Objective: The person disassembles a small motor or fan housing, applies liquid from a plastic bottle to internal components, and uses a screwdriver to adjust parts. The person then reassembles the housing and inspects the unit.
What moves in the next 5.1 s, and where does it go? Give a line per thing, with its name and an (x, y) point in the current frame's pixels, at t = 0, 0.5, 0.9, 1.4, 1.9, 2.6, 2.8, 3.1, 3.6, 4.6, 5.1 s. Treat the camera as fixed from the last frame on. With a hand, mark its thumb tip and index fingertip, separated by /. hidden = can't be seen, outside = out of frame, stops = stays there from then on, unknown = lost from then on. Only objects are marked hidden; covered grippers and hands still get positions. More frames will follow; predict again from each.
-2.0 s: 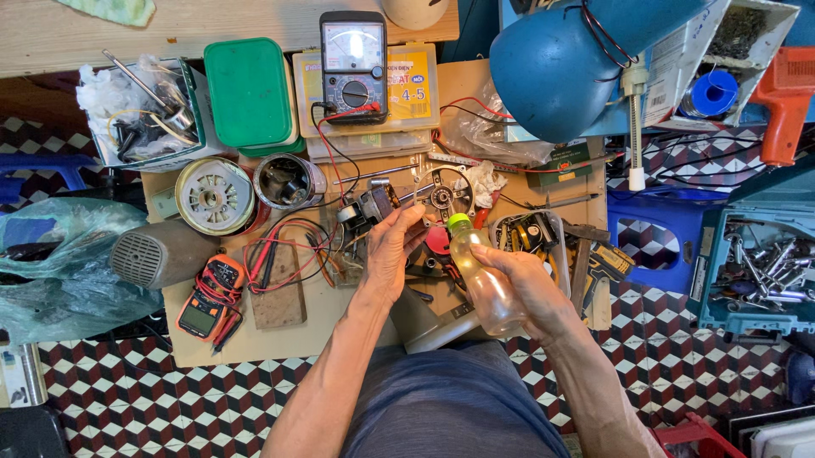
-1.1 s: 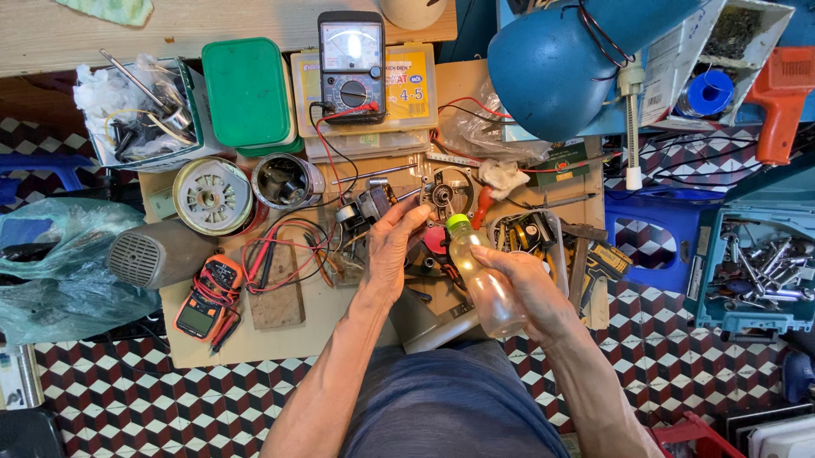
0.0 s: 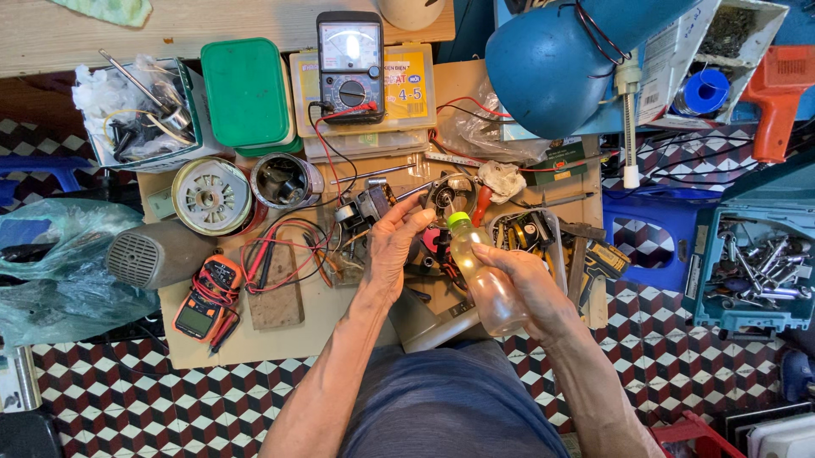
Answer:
clear plastic bottle with green cap: (486, 275) (484, 276) (483, 276) (484, 277) (486, 277) (484, 277) (488, 282) (520, 291) (585, 261) (557, 267) (538, 249)
round metal motor end housing: (451, 197) (447, 194) (445, 196) (449, 195) (450, 197) (448, 195) (449, 196) (447, 197) (459, 195) (447, 218) (443, 219)
left hand: (428, 215)/(427, 195) (423, 211)/(425, 195) (422, 212)/(425, 197) (425, 214)/(427, 194) (426, 216)/(424, 195) (426, 213)/(426, 195) (425, 214)/(425, 195) (416, 212)/(424, 199) (446, 229)/(435, 197) (424, 220)/(428, 194) (420, 222)/(420, 195)
right hand: (484, 246)/(465, 258) (480, 250)/(464, 266) (478, 250)/(464, 264) (478, 252)/(463, 267) (482, 251)/(464, 263) (479, 252)/(463, 268) (486, 258)/(470, 269) (515, 281)/(496, 271) (567, 271)/(596, 232) (545, 295)/(557, 238) (521, 266)/(544, 254)

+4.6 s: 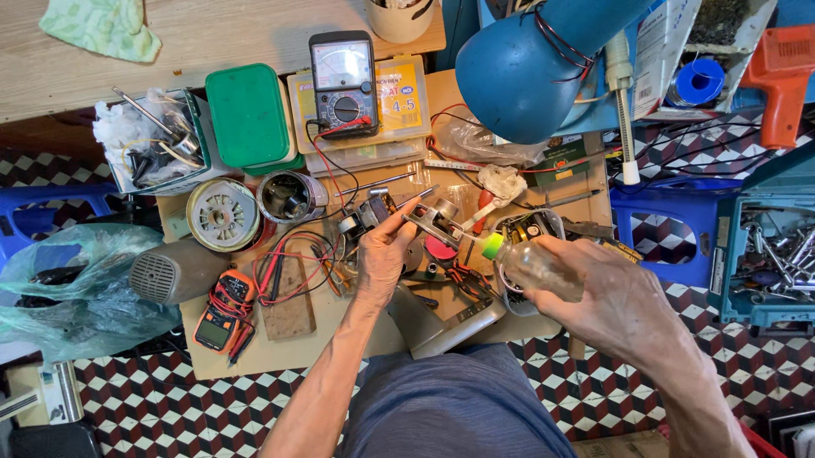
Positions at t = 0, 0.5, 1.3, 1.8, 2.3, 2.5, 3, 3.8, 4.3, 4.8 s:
clear plastic bottle with green cap: (535, 266) (513, 249) (500, 236) (503, 232) (511, 230) (514, 232) (601, 220) outside outside outside
round metal motor end housing: (437, 223) (434, 224) (435, 223) (439, 222) (445, 218) (446, 214) (449, 206) (424, 182) (425, 154) (422, 147)
left hand: (414, 226)/(417, 200) (412, 227)/(412, 201) (409, 225)/(412, 198) (413, 224)/(413, 198) (422, 221)/(424, 195) (419, 221)/(422, 195) (421, 211)/(421, 188) (401, 208)/(388, 183) (409, 183)/(392, 172) (408, 175)/(392, 169)
right hand: (529, 295)/(541, 238) (502, 266)/(527, 254) (502, 245)/(527, 238) (507, 244)/(529, 225) (508, 250)/(547, 235) (514, 245)/(545, 231) (578, 246)/(598, 202) outside (671, 111)/(706, 87) (549, 207)/(567, 185)

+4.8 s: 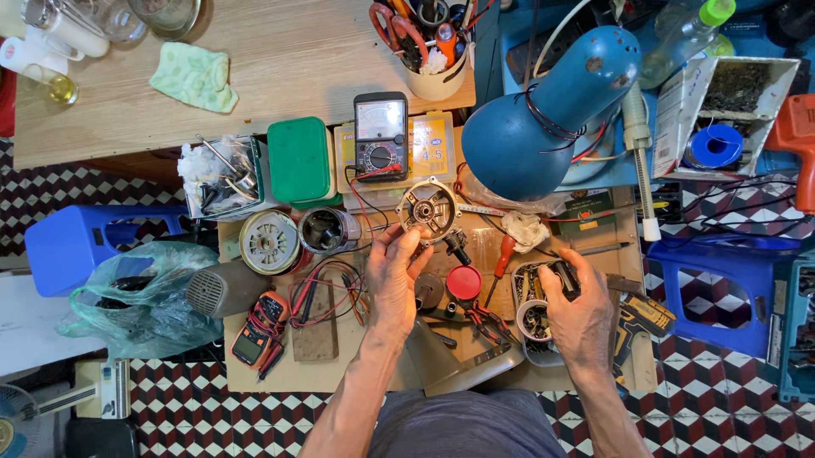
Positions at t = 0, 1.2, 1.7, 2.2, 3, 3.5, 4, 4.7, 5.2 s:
round metal motor end housing: (427, 210) (427, 218) (431, 220) (428, 221) (352, 247) (451, 275) (463, 276) (480, 269) (529, 271)
left hand: (411, 234)/(400, 227) (406, 239)/(406, 233) (407, 244)/(406, 232) (404, 243)/(405, 235) (332, 273)/(336, 267) (417, 291)/(424, 279) (427, 287)/(436, 272) (461, 278)/(461, 271) (497, 271)/(504, 265)
right hand: (545, 273)/(565, 253) (530, 276)/(551, 256) (527, 276)/(547, 257) (525, 278)/(542, 258) (450, 305)/(456, 283) (486, 269)/(450, 278) (537, 280)/(520, 272) (546, 303)/(528, 294) (576, 295)/(537, 281)

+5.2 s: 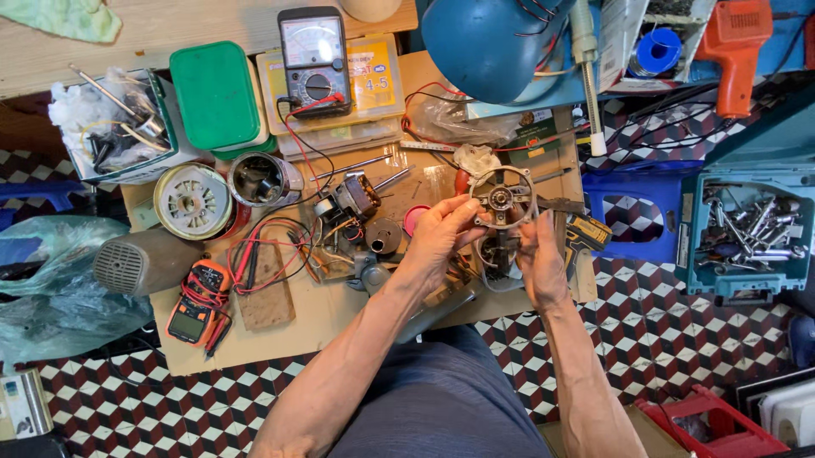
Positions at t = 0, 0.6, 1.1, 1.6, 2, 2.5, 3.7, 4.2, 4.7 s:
round metal motor end housing: (502, 198) (406, 173) (415, 183) (398, 155) (347, 176) (449, 200) (498, 264) (510, 249) (514, 243)
small white cup of screws: (498, 249) (498, 249) (495, 255) (470, 242) (451, 177) (436, 190) stops
left hand: (471, 203)/(476, 197) (380, 191)/(389, 186) (391, 199)/(397, 191) (372, 177)/(379, 173) (323, 204)/(326, 193) (423, 213)/(423, 199) (479, 266)/(476, 256) (499, 254)/(486, 242) (413, 281)/(412, 276)
right hand: (550, 215)/(509, 209) (540, 217)/(523, 213) (477, 269)/(511, 240) (457, 257)/(486, 220) (443, 197)/(464, 153) (481, 253)/(516, 226) (514, 274)/(508, 276) (518, 286)/(532, 260) (520, 253)/(524, 240)

